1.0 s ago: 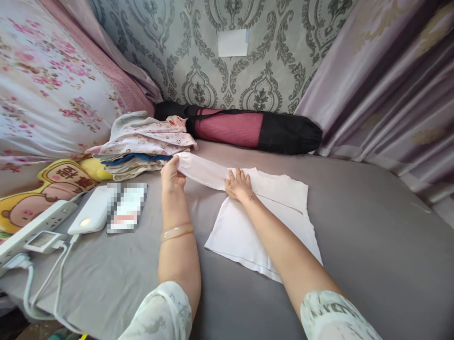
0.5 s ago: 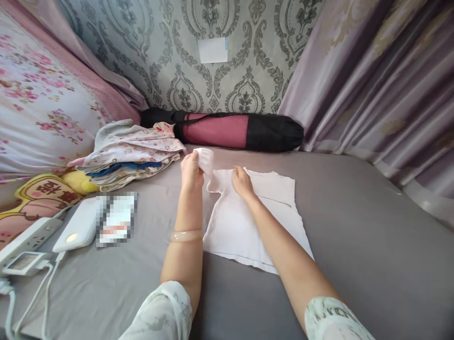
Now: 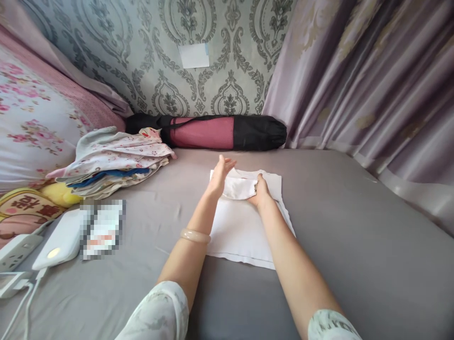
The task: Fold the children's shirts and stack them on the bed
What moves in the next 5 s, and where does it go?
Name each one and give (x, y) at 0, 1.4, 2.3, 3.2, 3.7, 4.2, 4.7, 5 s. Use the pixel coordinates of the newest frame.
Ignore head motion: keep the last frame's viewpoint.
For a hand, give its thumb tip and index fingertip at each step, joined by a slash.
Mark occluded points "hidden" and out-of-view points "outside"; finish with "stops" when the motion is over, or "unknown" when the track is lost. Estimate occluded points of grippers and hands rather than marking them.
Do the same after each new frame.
left hand: (220, 156)/(232, 160) (237, 180)/(238, 171) (236, 182)/(229, 175) (230, 178)/(221, 173) (229, 179)/(219, 174) (233, 179)/(231, 170) (241, 182)/(239, 172) (242, 186)/(243, 175)

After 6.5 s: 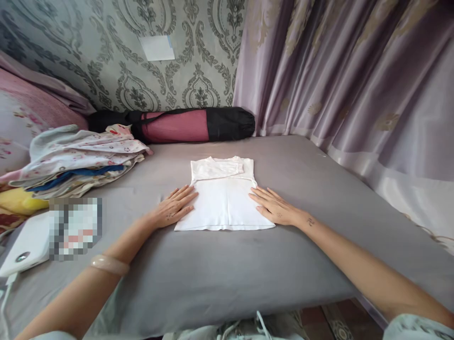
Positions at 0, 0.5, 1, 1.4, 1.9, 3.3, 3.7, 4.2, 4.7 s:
white children's shirt: (224, 194) (224, 195) (224, 195) (224, 194) (225, 205) (226, 182) stops
left hand: (192, 207)/(198, 194) (186, 231)/(191, 227) (181, 224)/(186, 225) (185, 223)/(194, 219) (175, 238)/(191, 229) (195, 170)/(195, 169) (192, 170)/(188, 170) (193, 200)/(187, 202) (187, 197)/(189, 196)
right hand: (258, 208)/(249, 196) (267, 229)/(258, 225) (271, 222)/(258, 220) (269, 217)/(258, 214) (285, 229)/(269, 226) (257, 170)/(255, 169) (259, 168)/(261, 171) (256, 195)/(261, 198) (257, 194)/(261, 196)

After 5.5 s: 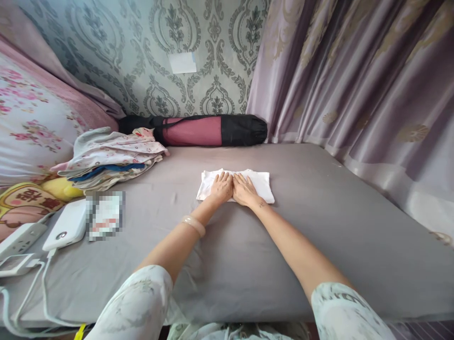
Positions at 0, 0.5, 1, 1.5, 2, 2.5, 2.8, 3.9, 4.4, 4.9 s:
left hand: (232, 184)/(232, 177) (227, 182)/(225, 174) (218, 181)/(212, 175) (217, 181)/(211, 174) (222, 181)/(215, 174) (232, 182)/(225, 174) (234, 185)/(228, 177) (211, 187)/(210, 180) (198, 182)/(199, 177) (195, 183)/(198, 178)
right hand: (234, 187)/(232, 177) (240, 184)/(240, 175) (251, 183)/(257, 176) (253, 182)/(258, 175) (248, 182)/(254, 174) (243, 181)/(245, 173) (242, 183)/(243, 175) (222, 182)/(226, 174) (219, 180)/(224, 173) (214, 179)/(220, 172)

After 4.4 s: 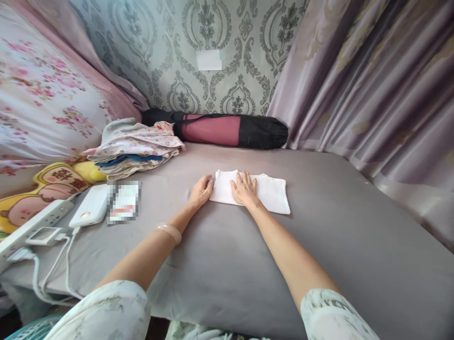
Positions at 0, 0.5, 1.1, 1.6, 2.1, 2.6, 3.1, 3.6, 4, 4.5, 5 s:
left hand: (212, 181)/(213, 177) (209, 182)/(212, 177) (209, 181)/(212, 177) (196, 175)/(197, 176) (197, 175)/(198, 176) stops
right hand: (233, 182)/(238, 175) (228, 180)/(234, 174) (221, 180)/(225, 174) (215, 180)/(219, 172) (212, 180)/(216, 173) (230, 179)/(236, 173) unknown

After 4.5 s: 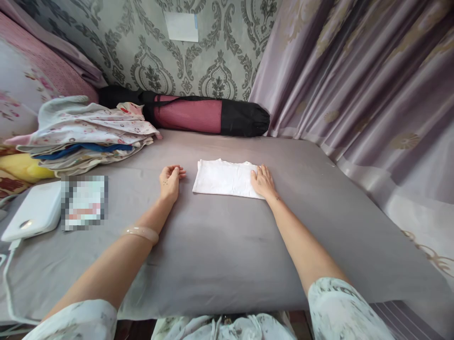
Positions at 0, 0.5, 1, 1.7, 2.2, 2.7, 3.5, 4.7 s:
white children's shirt: (230, 179) (230, 179) (230, 179) (235, 179) (235, 179) (239, 172) (236, 186) (232, 184)
left hand: (179, 167)/(178, 167) (179, 168)/(179, 167) (181, 169)/(181, 168) (205, 164)/(204, 160) (211, 165)/(209, 162) (210, 153)/(210, 151) (191, 193)/(206, 191) (222, 175)/(216, 167)
right hand: (253, 172)/(258, 167) (241, 180)/(246, 170) (220, 186)/(224, 173) (261, 165)/(259, 162) (260, 169)/(257, 165) (268, 161)/(264, 159) (274, 199)/(262, 197) (240, 177)/(240, 169)

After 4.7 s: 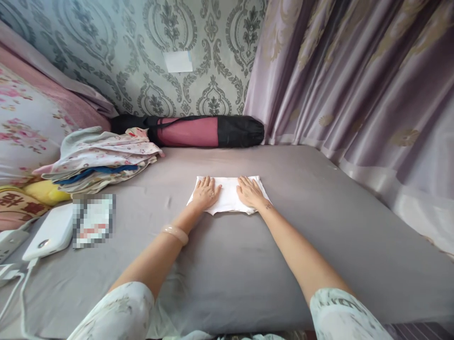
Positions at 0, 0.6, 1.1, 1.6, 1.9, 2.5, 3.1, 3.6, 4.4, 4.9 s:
left hand: (220, 186)/(214, 179) (208, 188)/(206, 180) (197, 189)/(196, 181) (193, 191)/(195, 183) (190, 189)/(192, 182) (189, 188)/(190, 182) (188, 187)/(190, 182) (187, 187)/(190, 183) (184, 188)/(189, 182) (191, 189)/(194, 184)
right hand: (238, 187)/(238, 179) (249, 185)/(251, 178) (244, 186)/(246, 179) (232, 188)/(234, 180) (231, 190)/(233, 182) (218, 189)/(221, 181) (205, 191)/(209, 182) (199, 187)/(202, 179) (190, 194)/(194, 184) (208, 190)/(210, 179)

